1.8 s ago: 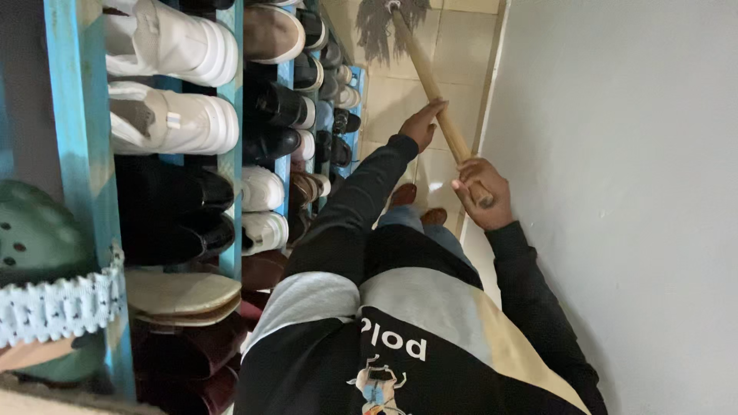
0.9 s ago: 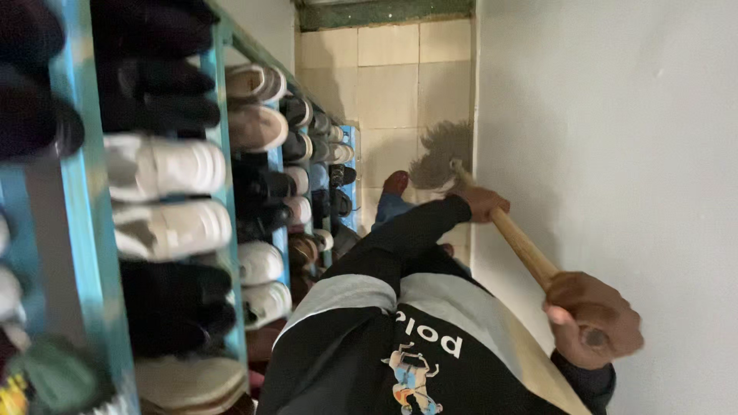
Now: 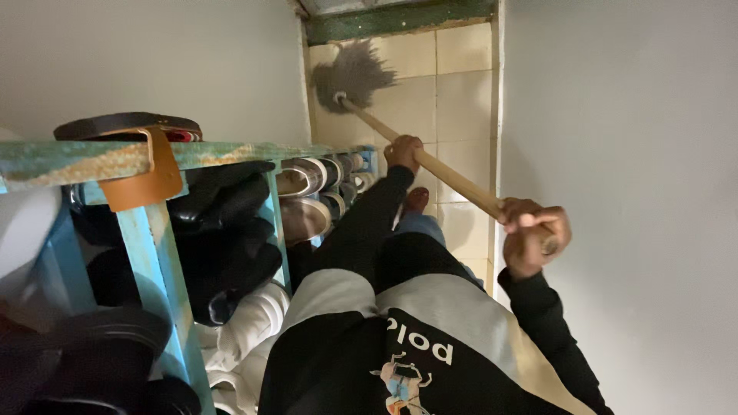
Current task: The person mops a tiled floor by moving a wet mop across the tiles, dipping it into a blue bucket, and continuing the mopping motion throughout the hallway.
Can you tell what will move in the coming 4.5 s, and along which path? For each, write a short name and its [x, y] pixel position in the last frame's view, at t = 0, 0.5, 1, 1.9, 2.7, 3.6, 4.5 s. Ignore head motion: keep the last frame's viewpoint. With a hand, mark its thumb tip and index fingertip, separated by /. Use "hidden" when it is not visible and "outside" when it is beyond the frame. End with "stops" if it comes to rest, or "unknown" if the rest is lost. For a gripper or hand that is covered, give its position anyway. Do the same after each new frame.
string mop with wooden handle: [413, 151] [453, 142] [498, 148] [428, 207] [510, 322] [448, 394] outside
left hand: [418, 152]/[419, 149] [455, 144]/[457, 143] [498, 163]/[499, 160] [430, 190]/[429, 188] [508, 282]/[506, 279] [450, 333]/[450, 334] outside
right hand: [527, 208]/[528, 216] [542, 233]/[552, 244] [531, 261]/[539, 274] [482, 326]/[503, 338] outside outside outside

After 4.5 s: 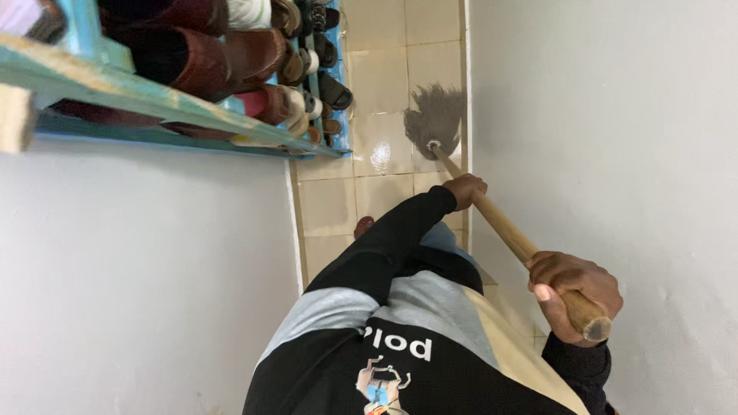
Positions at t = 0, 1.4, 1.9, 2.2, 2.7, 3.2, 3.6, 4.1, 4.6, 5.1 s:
string mop with wooden handle: [474, 194] [429, 349] [378, 354] [326, 346] [338, 398] outside outside outside outside outside
left hand: [472, 197]/[479, 197] [443, 318]/[444, 315] [396, 315]/[399, 314] [348, 305]/[350, 304] [362, 348]/[362, 348] [425, 400]/[426, 398] outside [351, 401]/[352, 401] outside outside
right hand: [535, 282]/[547, 295] outside outside outside outside outside outside outside outside outside

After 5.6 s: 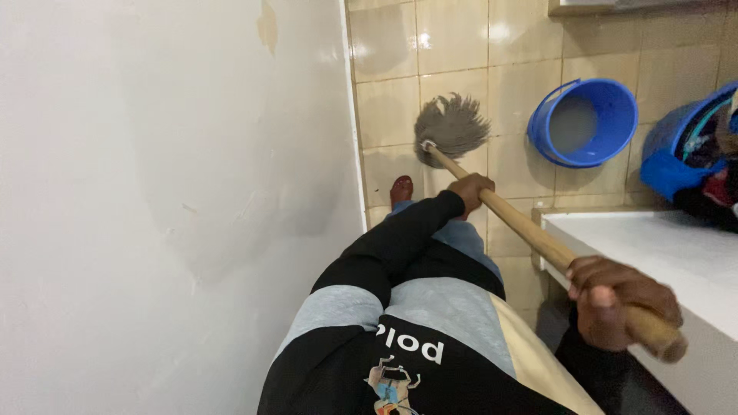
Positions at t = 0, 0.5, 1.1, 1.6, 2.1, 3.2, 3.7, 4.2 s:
string mop with wooden handle: [482, 193] [464, 164] [524, 239] [570, 241] [578, 137] [451, 168] [497, 224] [539, 144]
left hand: [479, 199]/[487, 197] [464, 168]/[476, 165] [519, 225]/[524, 223] [549, 220]/[563, 207] [561, 148]/[572, 141] [458, 150]/[450, 158] [494, 200]/[485, 207] [543, 149]/[534, 147]
right hand: [593, 284]/[606, 291] [705, 362]/[669, 344] [646, 400]/[652, 403] [628, 375]/[625, 388] [608, 232]/[609, 241] [564, 212]/[579, 220] [642, 314]/[667, 321] [625, 270]/[654, 267]

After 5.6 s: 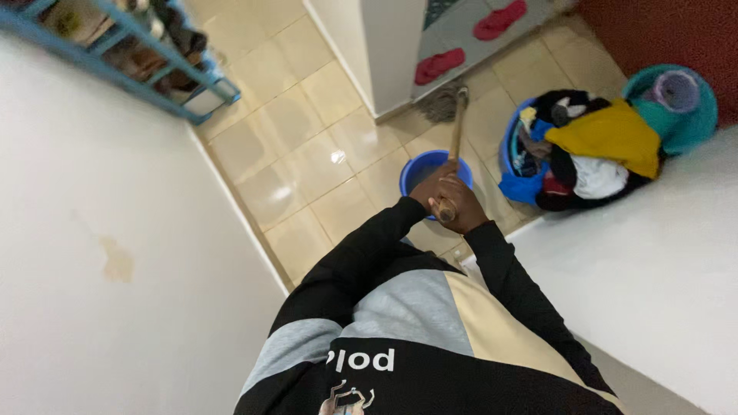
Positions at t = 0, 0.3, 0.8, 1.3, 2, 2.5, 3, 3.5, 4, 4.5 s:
string mop with wooden handle: [455, 148] [477, 130] [499, 98] [491, 140] [492, 258] [502, 249] [463, 229] [393, 240] [348, 239] [327, 185]
left hand: [456, 196]/[459, 174] [470, 175]/[475, 155] [460, 150]/[484, 139] [474, 174]/[480, 169] [464, 283]/[469, 282] [482, 262]/[481, 264] [440, 260]/[445, 261] [388, 272]/[389, 267] [355, 257]/[358, 249] [340, 198]/[338, 194]
right hand: [430, 203]/[441, 200] [453, 183]/[460, 180] [448, 135]/[456, 136] [477, 159]/[483, 168] [511, 281]/[525, 303] [479, 276]/[482, 293] [444, 226]/[434, 243] [395, 275]/[388, 293] [341, 330]/[339, 346] [356, 247]/[352, 259]

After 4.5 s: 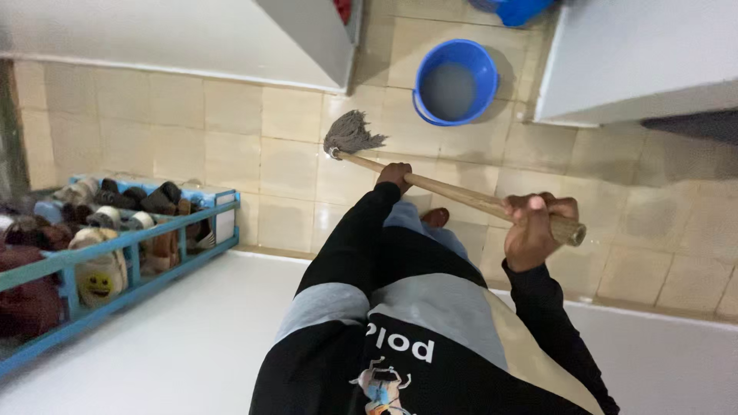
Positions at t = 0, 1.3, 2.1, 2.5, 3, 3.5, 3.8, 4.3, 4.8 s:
string mop with wooden handle: [413, 179] [462, 121] [550, 114] [541, 51] [535, 35] [539, 49] [537, 67] [537, 63] [530, 60]
left hand: [414, 176]/[409, 174] [468, 122]/[470, 118] [537, 120]/[547, 111] [541, 72]/[540, 69] [543, 53]/[529, 60] [547, 74]/[530, 82] [538, 85]/[526, 86] [534, 80]/[522, 83] [531, 79]/[520, 79]
right hand: [536, 199]/[542, 211] [616, 158]/[610, 152] [629, 125]/[629, 140] [664, 63]/[662, 82] [639, 37]/[636, 53] [653, 23]/[662, 47] [634, 21]/[636, 56] [640, 22]/[641, 55] [624, 35]/[627, 62]

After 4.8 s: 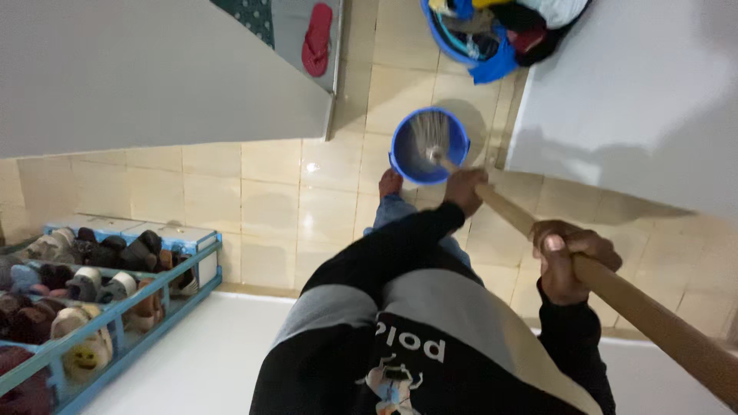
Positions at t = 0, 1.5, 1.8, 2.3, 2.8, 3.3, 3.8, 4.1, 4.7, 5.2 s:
string mop with wooden handle: [488, 194] [486, 182] [487, 210] [493, 216] [498, 211] [495, 202] [468, 189] [479, 186] [504, 180] [511, 180]
left hand: [493, 184]/[483, 183] [488, 174]/[493, 169] [485, 207]/[488, 202] [487, 204]/[488, 202] [494, 198]/[496, 195] [499, 201]/[491, 197] [479, 181]/[472, 177] [483, 172]/[480, 167] [498, 155]/[495, 150] [506, 156]/[508, 150]
right hand: [555, 239]/[559, 257] [564, 274]/[558, 272] [559, 236]/[567, 253] [570, 242]/[573, 262] [588, 259]/[591, 278] [595, 278]/[584, 285] [518, 209]/[525, 220] [510, 188]/[523, 192] [533, 183]/[549, 179] [550, 175]/[567, 171]

